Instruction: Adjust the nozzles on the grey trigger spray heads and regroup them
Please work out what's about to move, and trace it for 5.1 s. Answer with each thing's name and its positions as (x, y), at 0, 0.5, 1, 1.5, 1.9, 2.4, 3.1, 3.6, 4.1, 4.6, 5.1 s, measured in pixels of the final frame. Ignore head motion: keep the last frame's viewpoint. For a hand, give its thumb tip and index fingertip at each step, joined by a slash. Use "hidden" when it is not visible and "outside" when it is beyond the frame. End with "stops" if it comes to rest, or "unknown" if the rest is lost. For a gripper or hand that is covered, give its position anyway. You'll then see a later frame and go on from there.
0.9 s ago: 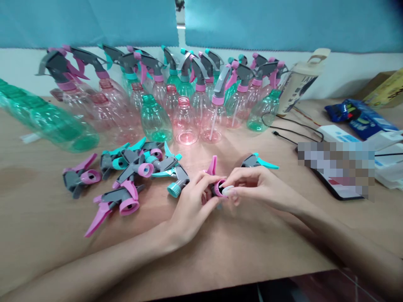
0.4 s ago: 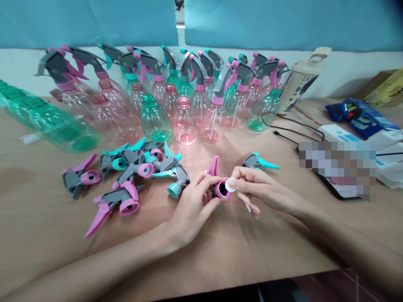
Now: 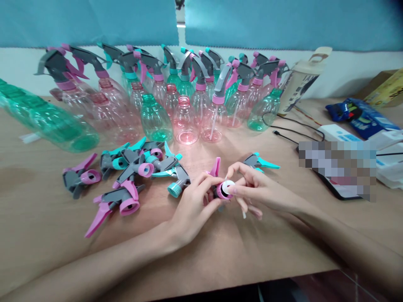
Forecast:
right hand: (227, 189)/(228, 183) (234, 185)/(241, 173) (235, 194)/(231, 181) (236, 196)/(231, 182) (237, 199)/(230, 186) (237, 195)/(234, 192) (237, 191)/(237, 194) (238, 187)/(229, 191) (239, 189)/(230, 195) (235, 190)/(230, 191) (228, 191)/(230, 195)

